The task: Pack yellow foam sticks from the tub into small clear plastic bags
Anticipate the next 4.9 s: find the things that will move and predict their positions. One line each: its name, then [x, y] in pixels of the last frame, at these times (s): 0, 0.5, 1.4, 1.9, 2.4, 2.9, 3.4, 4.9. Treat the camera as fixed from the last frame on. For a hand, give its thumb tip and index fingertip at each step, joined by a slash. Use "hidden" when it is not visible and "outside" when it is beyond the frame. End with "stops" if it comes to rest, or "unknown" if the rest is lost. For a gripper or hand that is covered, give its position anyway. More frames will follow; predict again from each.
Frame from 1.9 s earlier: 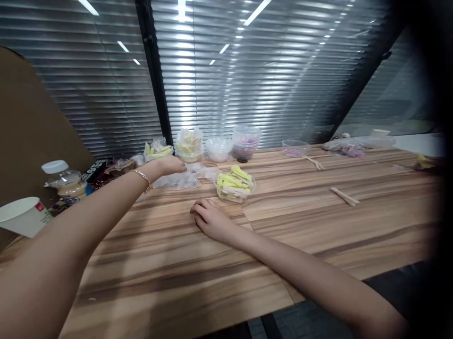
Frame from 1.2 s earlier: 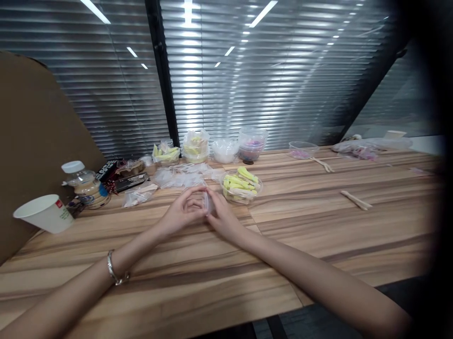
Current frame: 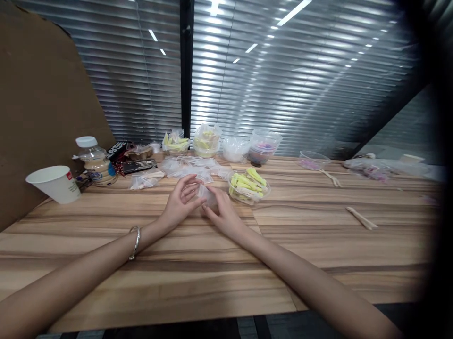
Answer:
small clear plastic bag: [206, 195] [200, 186] hidden hidden hidden [197, 192] [199, 196] [199, 199]
left hand: [205, 200]/[195, 176] [203, 196]/[192, 174] [205, 215]/[219, 203] [205, 216]/[218, 206] [204, 208]/[209, 192] [202, 199]/[200, 183] [205, 203]/[205, 184] [205, 206]/[206, 186]
right hand: [207, 206]/[207, 187] [205, 210]/[207, 184] [211, 214]/[199, 200] [208, 216]/[196, 205] [212, 209]/[199, 203] [234, 184]/[232, 171] [236, 185]/[230, 177] [220, 196]/[229, 182]

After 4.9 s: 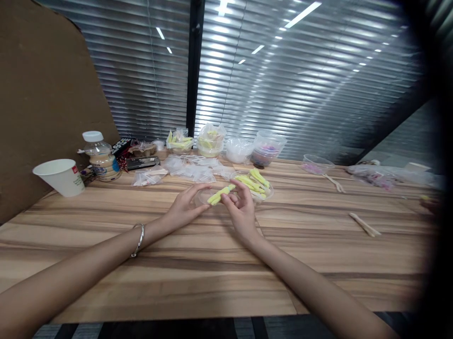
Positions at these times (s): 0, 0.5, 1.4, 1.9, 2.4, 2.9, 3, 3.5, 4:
small clear plastic bag: [203, 198] [204, 198] [205, 198] [208, 191] [209, 195] [210, 200] [210, 201] [211, 204] [211, 205]
yellow foam stick: [220, 195] [223, 193] [219, 198] [213, 193] [207, 196] [204, 202] stops
left hand: [209, 206]/[210, 186] [210, 208]/[209, 185] [212, 209]/[211, 184] [205, 199]/[202, 179] [207, 202]/[209, 184] [204, 206]/[213, 191] [204, 207]/[212, 191] [210, 212]/[217, 197] [211, 208]/[214, 194]
right hand: [225, 196]/[234, 182] [226, 194]/[232, 193] [219, 201]/[218, 197] [223, 197]/[224, 193] [223, 197]/[219, 193] [220, 199]/[217, 198] [220, 200]/[217, 200] [221, 201]/[218, 201] [220, 201]/[224, 193]

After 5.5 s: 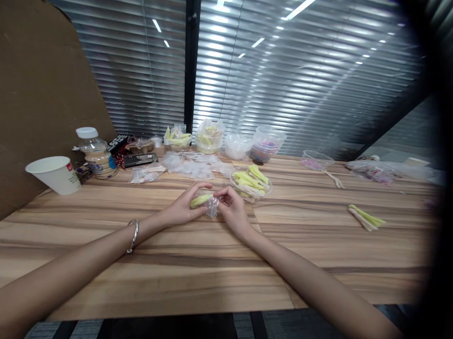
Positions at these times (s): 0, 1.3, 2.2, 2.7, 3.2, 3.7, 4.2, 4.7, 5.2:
small clear plastic bag: [208, 203] [207, 207] [203, 198] [204, 202] [203, 206] [201, 205] [200, 204] stops
yellow foam stick: [202, 200] [200, 201] [200, 192] [201, 194] [201, 197] [200, 196] [199, 195] stops
left hand: [209, 209]/[212, 187] [209, 207]/[213, 190] [205, 196]/[203, 182] [206, 198]/[205, 192] [208, 201]/[207, 197] [207, 199]/[204, 196] [206, 197]/[203, 195] stops
right hand: [216, 201]/[216, 197] [214, 202]/[216, 203] [218, 195]/[215, 191] [215, 197]/[214, 198] [212, 200]/[210, 201] [209, 201]/[209, 206] [208, 203]/[207, 206] [207, 205]/[207, 209] [205, 207]/[205, 211]

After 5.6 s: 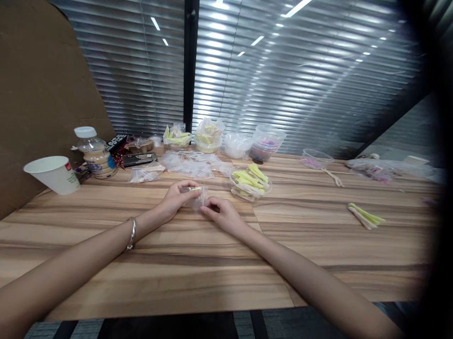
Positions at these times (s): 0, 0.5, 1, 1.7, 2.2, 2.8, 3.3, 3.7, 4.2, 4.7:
small clear plastic bag: [198, 198] [199, 200] [199, 204] [201, 209] [201, 207] [199, 205] [199, 203] [198, 201] [198, 198] [205, 187]
yellow foam stick: [195, 189] [197, 191] [197, 193] [198, 199] [198, 199] [197, 196] [196, 195] [195, 192] [193, 195] [200, 188]
left hand: [202, 192]/[199, 188] [204, 194]/[201, 192] [206, 197]/[203, 194] [209, 203]/[205, 202] [208, 201]/[205, 200] [207, 199]/[204, 197] [206, 197]/[203, 195] [204, 194]/[200, 193] [202, 191]/[199, 188] [199, 187]/[199, 191]
right hand: [203, 208]/[204, 213] [205, 205]/[208, 211] [207, 203]/[208, 207] [209, 201]/[210, 204] [210, 199]/[209, 201] [209, 200]/[208, 200] [206, 203]/[207, 205] [205, 205]/[206, 208] [209, 204]/[209, 206] [221, 189]/[219, 190]

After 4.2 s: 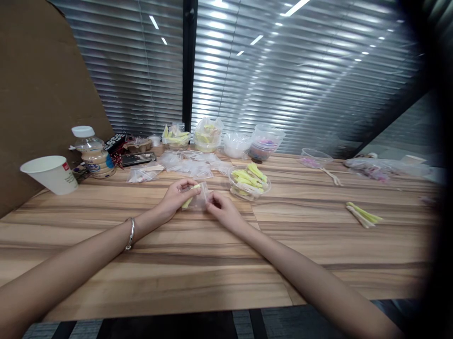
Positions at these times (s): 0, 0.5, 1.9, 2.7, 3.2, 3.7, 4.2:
small clear plastic bag: [197, 198] [204, 187] [140, 167] stops
yellow foam stick: [192, 195] [200, 188] [139, 167] stops
small clear plastic bag: hidden hidden hidden [203, 193] [200, 201] [199, 200] [209, 210]
left hand: [201, 190]/[199, 188] [198, 186]/[198, 191] [176, 178]/[178, 166] [203, 201]/[210, 189] [206, 210]/[209, 193] [206, 208]/[206, 190] [202, 222]/[213, 204]
right hand: [208, 204]/[209, 205] [220, 188]/[219, 190] [211, 197]/[209, 198] [212, 197]/[208, 190] [208, 201]/[210, 194] [208, 200]/[208, 194] [199, 216]/[197, 219]

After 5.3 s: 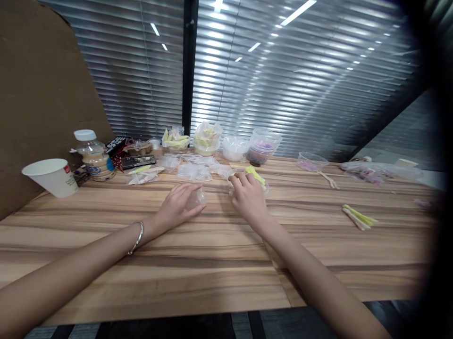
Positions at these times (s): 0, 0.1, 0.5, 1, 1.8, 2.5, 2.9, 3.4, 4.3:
pale cream foam stick: hidden hidden hidden [222, 183] [209, 196] [212, 189] [209, 194] [214, 194] [211, 199]
right hand: [237, 190]/[230, 181] [239, 189]/[234, 186] [242, 186]/[238, 186] [228, 195]/[219, 189] [211, 205]/[215, 200] [224, 202]/[217, 193] [214, 200]/[217, 200] [215, 197]/[214, 197] [210, 203]/[211, 195]

